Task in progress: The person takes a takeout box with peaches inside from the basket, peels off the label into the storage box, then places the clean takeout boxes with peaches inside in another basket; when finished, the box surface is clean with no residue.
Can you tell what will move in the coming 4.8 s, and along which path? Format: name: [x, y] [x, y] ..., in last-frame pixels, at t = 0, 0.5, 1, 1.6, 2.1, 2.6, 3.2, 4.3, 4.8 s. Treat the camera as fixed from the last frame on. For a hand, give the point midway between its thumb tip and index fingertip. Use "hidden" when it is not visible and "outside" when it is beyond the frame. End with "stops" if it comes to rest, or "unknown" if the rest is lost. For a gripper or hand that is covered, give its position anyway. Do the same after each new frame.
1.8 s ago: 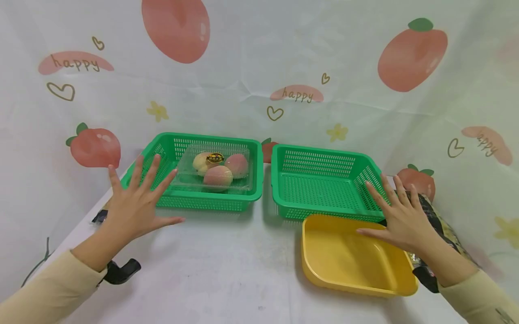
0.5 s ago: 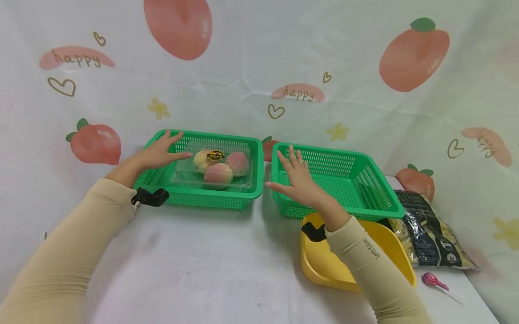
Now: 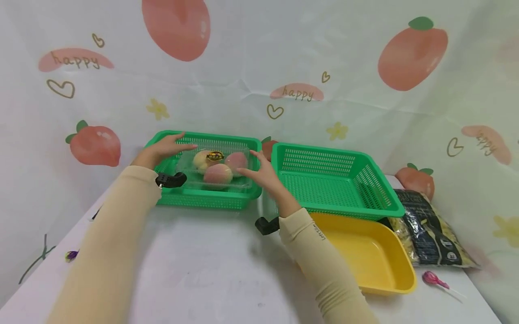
clear plastic takeout box of peaches: [214, 168] [214, 168] [214, 168] [215, 168] [213, 167] [202, 158] [199, 153] [172, 198] [169, 244]
black and gold sticker label: [215, 156] [215, 156] [215, 156] [215, 157] [213, 155] [202, 145] [196, 138] [168, 187] [165, 233]
left hand: [187, 138] [183, 147] [185, 153] [184, 154] [179, 150] [165, 140] [154, 135] [109, 188] [103, 238]
right hand: [242, 159] [251, 169] stops

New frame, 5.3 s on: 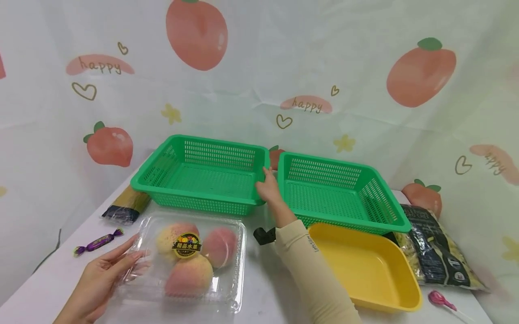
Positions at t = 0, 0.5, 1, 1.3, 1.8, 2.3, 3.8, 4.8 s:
clear plastic takeout box of peaches: [187, 261] [213, 258] [240, 258] [250, 256] [256, 256] stops
black and gold sticker label: [187, 246] [213, 241] [240, 241] [249, 240] [255, 240] [255, 238] [255, 239] [258, 228]
left hand: [132, 246] [163, 242] [190, 243] [202, 245] [212, 244] [221, 228] unknown
right hand: [258, 174] [265, 169] [277, 200] [277, 211] [262, 229] [250, 232] [257, 235] [260, 226]

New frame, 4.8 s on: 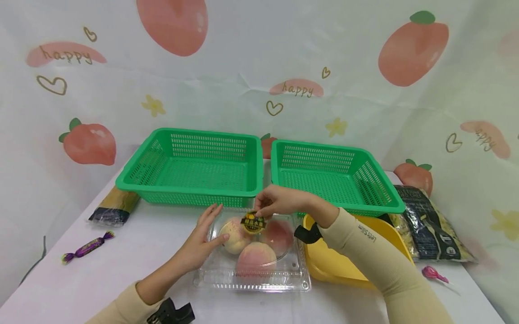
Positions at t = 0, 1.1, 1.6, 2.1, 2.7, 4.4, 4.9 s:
black and gold sticker label: [254, 222] [320, 218] [344, 231] [346, 240] [343, 245] stops
right hand: [256, 220] [324, 218] [347, 227] [347, 233] [348, 240] [379, 156] [380, 168]

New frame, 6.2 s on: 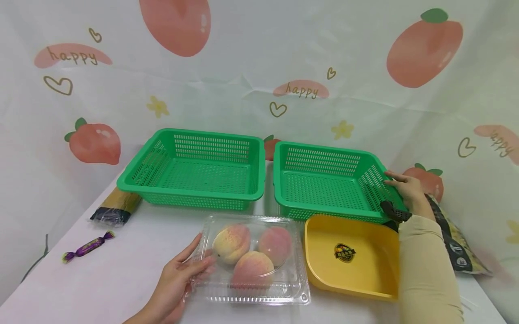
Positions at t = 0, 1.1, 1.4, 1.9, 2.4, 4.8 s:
clear plastic takeout box of peaches: [251, 258] [263, 218] [277, 197] [303, 173] [317, 164] [332, 181]
left hand: [201, 247] [207, 204] [223, 186] [255, 159] [276, 151] [301, 167]

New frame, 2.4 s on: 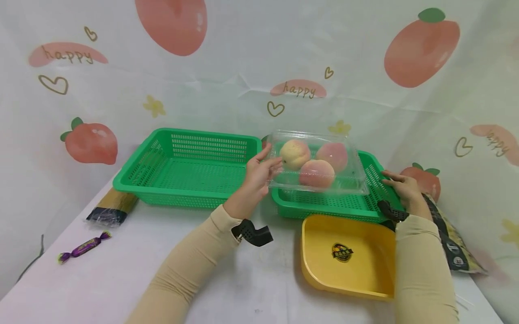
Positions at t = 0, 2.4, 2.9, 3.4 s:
clear plastic takeout box of peaches: [315, 164] [330, 181] stops
left hand: [273, 151] [299, 167] [305, 167] unknown

